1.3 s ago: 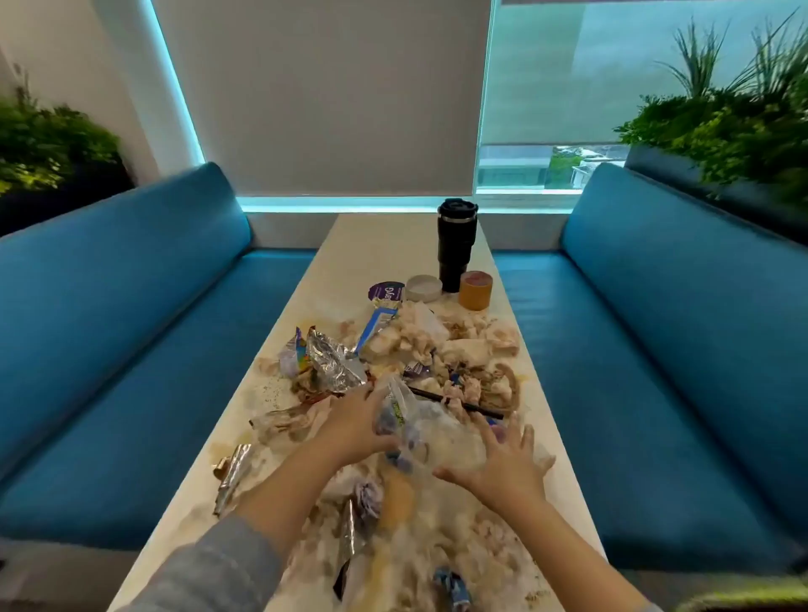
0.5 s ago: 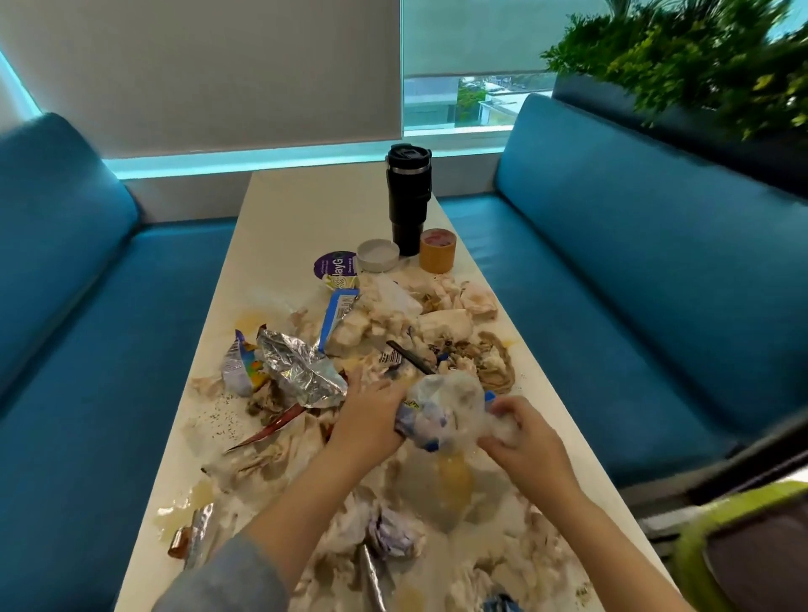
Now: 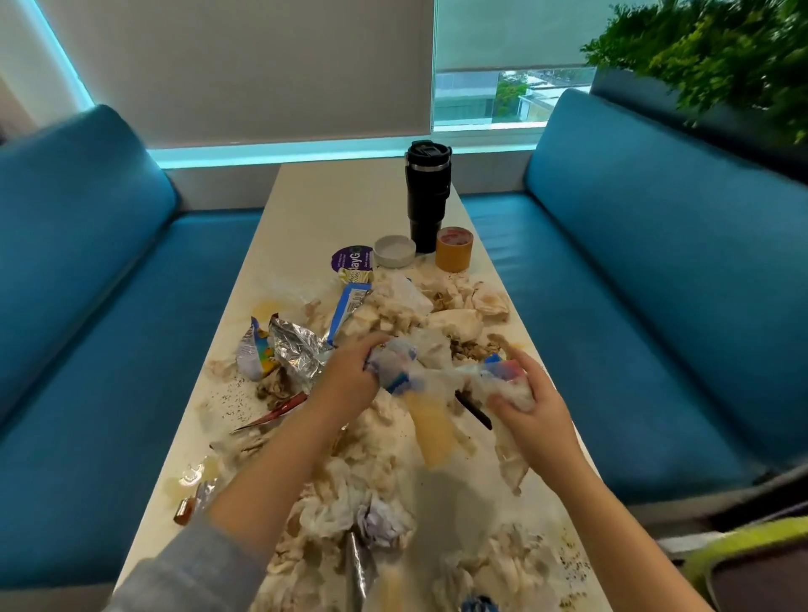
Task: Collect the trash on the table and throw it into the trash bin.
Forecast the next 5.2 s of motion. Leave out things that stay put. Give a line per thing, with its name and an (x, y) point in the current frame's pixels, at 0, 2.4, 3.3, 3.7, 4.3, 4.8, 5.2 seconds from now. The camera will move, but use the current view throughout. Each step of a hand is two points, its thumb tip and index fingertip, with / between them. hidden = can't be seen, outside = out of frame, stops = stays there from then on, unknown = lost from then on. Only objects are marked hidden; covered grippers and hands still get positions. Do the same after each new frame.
clear and blue plastic wrapping: (444, 376) outside hidden hidden hidden hidden hidden
paper ball with tissue and red foil wrapper: (379, 522) (379, 522) (379, 522) (379, 522) (383, 525) (370, 520) (343, 504)
tissue wad with small blue wrapper: (490, 584) (490, 584) (490, 584) (490, 584) (461, 593) (467, 551) (466, 538)
left hand: (380, 362)/(394, 335) outside outside outside/(288, 587) (421, 578)/(377, 493) (390, 540)/(361, 512) (361, 529)/(353, 488)
right hand: (488, 390)/(505, 342) outside outside (326, 593)/(350, 531) outside/(447, 534) (482, 576)/(474, 545) (479, 544)/(466, 530)

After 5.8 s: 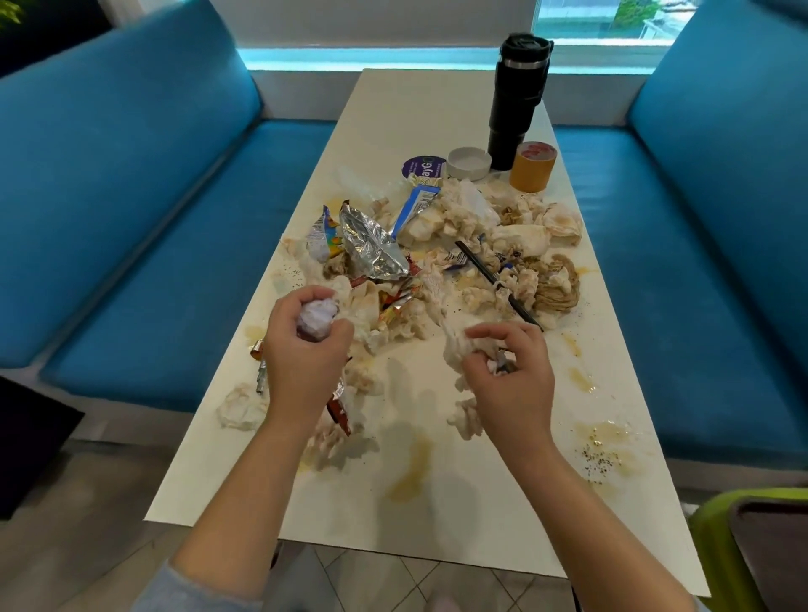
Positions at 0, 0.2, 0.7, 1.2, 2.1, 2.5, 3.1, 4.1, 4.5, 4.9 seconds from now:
paper ball with tissue and red foil wrapper: (318, 319) (268, 320) (12, 407) (26, 499) (236, 520) (232, 528) hidden hidden hidden hidden
tissue wad with small blue wrapper: (472, 366) (423, 362) (179, 429) (107, 524) (274, 524) (252, 540) hidden hidden hidden hidden
long stained tissue wad: (259, 406) (259, 406) (259, 406) (259, 406) (259, 406) (259, 406) (259, 406) (303, 388) (355, 360) (399, 329)
narrow silver wrapper: (261, 368) (261, 368) (261, 368) (261, 368) (261, 368) (261, 368) (261, 368) (276, 334) (260, 284) (336, 276)
left hand: (340, 324)/(333, 294) (291, 321)/(281, 296) (24, 405)/outside (29, 494)/(17, 481) (230, 497)/(238, 518) (220, 518)/(223, 527) (81, 428)/(82, 425) (272, 352)/(283, 333) (255, 301)/(261, 294) (374, 318)/(339, 301)
right hand: (467, 350)/(467, 334) (406, 345)/(407, 325) (122, 427)/(109, 412) (63, 520)/(43, 506) (248, 502)/(259, 510) (227, 512)/(243, 502) (47, 461)/(78, 421) (322, 387)/(326, 376) (363, 369)/(355, 349) (414, 333)/(411, 312)

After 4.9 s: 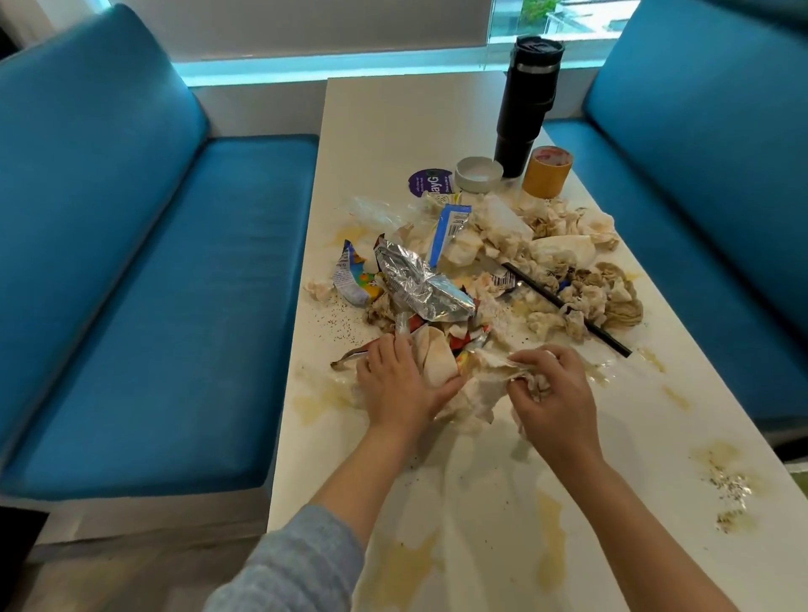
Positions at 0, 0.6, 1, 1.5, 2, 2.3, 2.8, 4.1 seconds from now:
long stained tissue wad: (499, 381) (495, 384) (491, 381) (494, 375) (521, 362) (525, 359) (474, 380) outside
narrow silver wrapper: (403, 326) (419, 340) (414, 309) (444, 280) (488, 238) (524, 204) (441, 221) (191, 551)
stained napkin with red wrapper: (429, 356) (429, 359) (422, 329) (427, 298) (449, 254) (451, 251) (382, 271) (161, 600)
left hand: (463, 371)/(402, 351) (429, 395)/(423, 361) (431, 335)/(419, 322) (436, 296)/(430, 290) (445, 251)/(440, 244) (439, 245)/(442, 246) (360, 271)/(371, 271) (136, 609)/(159, 581)
right hand: (514, 381)/(510, 359) (509, 384)/(504, 362) (505, 378)/(501, 358) (509, 373)/(506, 353) (525, 365)/(524, 341) (532, 365)/(531, 339) (472, 372)/(471, 341) outside/(214, 610)

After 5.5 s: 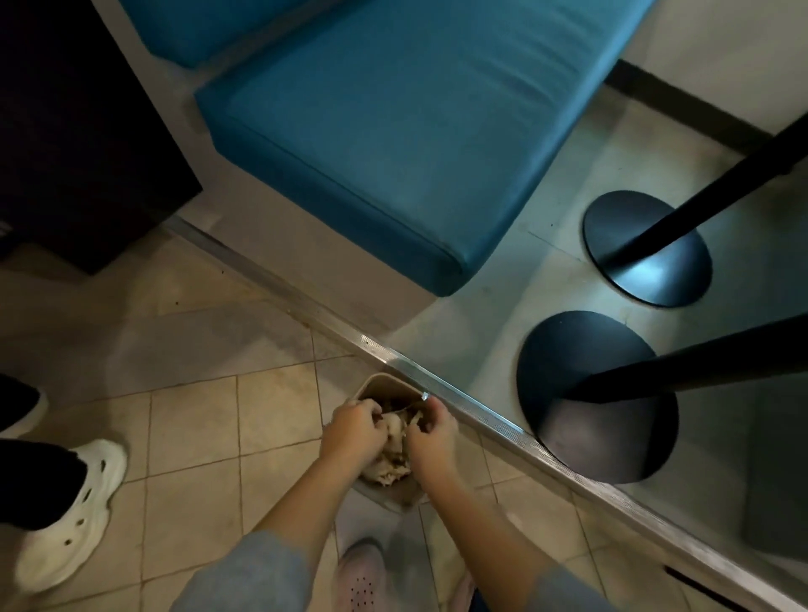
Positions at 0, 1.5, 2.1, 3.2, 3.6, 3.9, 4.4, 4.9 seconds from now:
left hand: (379, 414)/(378, 401) outside outside outside outside outside unknown
right hand: (403, 422)/(415, 398) outside outside outside outside outside unknown

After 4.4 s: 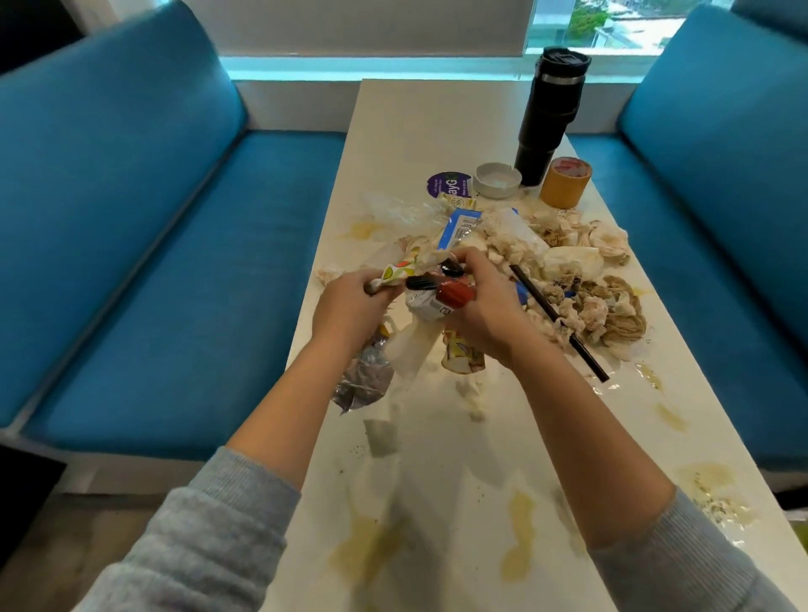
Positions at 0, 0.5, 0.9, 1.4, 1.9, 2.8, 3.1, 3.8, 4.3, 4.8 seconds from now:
colorful snack wrapper: (394, 274) (139, 392) (27, 565) (205, 553) (259, 574) outside outside hidden hidden hidden
silver, red and black foil bag: (439, 293) (179, 470) outside (252, 566) (279, 563) (208, 604) hidden hidden hidden hidden
small yellow wrapper: (462, 352) (227, 519) outside outside (285, 602) outside hidden hidden hidden hidden
small tissue scrap: (472, 396) (472, 396) (472, 396) (472, 396) (472, 396) (472, 396) (472, 396) (472, 396) (476, 373) hidden
small crumpled tissue ball: (328, 275) (328, 275) (328, 275) (328, 275) (328, 275) (328, 275) (328, 275) (328, 275) (328, 275) (331, 254)
left hand: (398, 279)/(398, 277) (184, 386)/(184, 367) (71, 559)/(68, 539) (217, 560)/(212, 543) (272, 587)/(259, 567) (176, 593)/(185, 563) (76, 529)/(107, 476) (437, 413)/(439, 377) (480, 373)/(477, 368) (356, 263)/(328, 256)
right hand: (418, 296)/(433, 263) (205, 456)/(237, 386) outside/(67, 593) (249, 570)/(250, 554) (270, 575)/(277, 552) (208, 570)/(206, 536) (94, 576)/(109, 504) (530, 476)/(549, 433) (585, 411)/(554, 384) (504, 256)/(498, 256)

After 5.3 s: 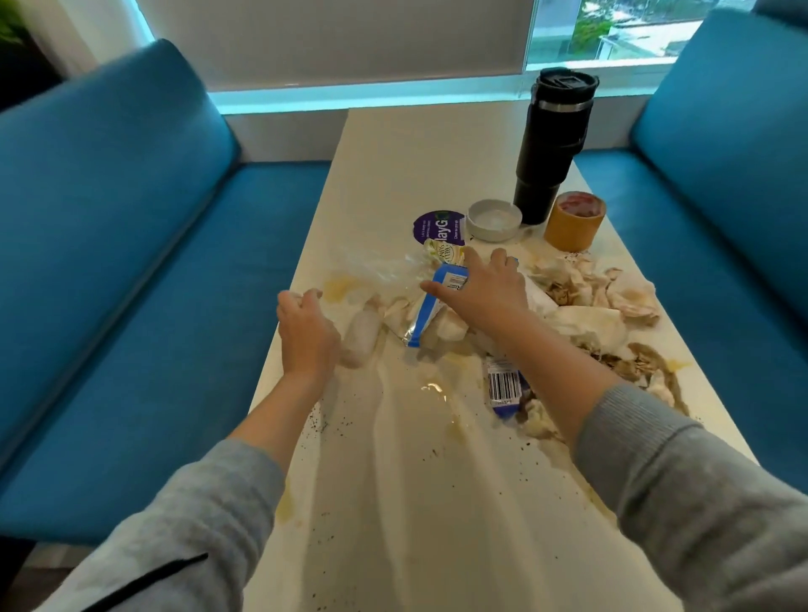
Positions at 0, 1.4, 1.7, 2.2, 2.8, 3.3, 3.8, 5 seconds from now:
small translucent plastic bottle: (361, 332) (364, 340) (357, 338) (321, 366) (114, 541) outside outside hidden
blue wrapper with white napkin: (436, 303) (401, 316) (406, 299) (416, 224) (148, 454) outside outside outside
left hand: (315, 320)/(312, 293) (382, 333)/(380, 328) (377, 326)/(369, 319) (336, 355)/(332, 344) (112, 535)/(109, 505) outside outside outside
right hand: (424, 284)/(472, 244) (390, 346)/(408, 303) (413, 307)/(402, 285) (406, 244)/(412, 210) (55, 533)/(47, 496) outside outside outside

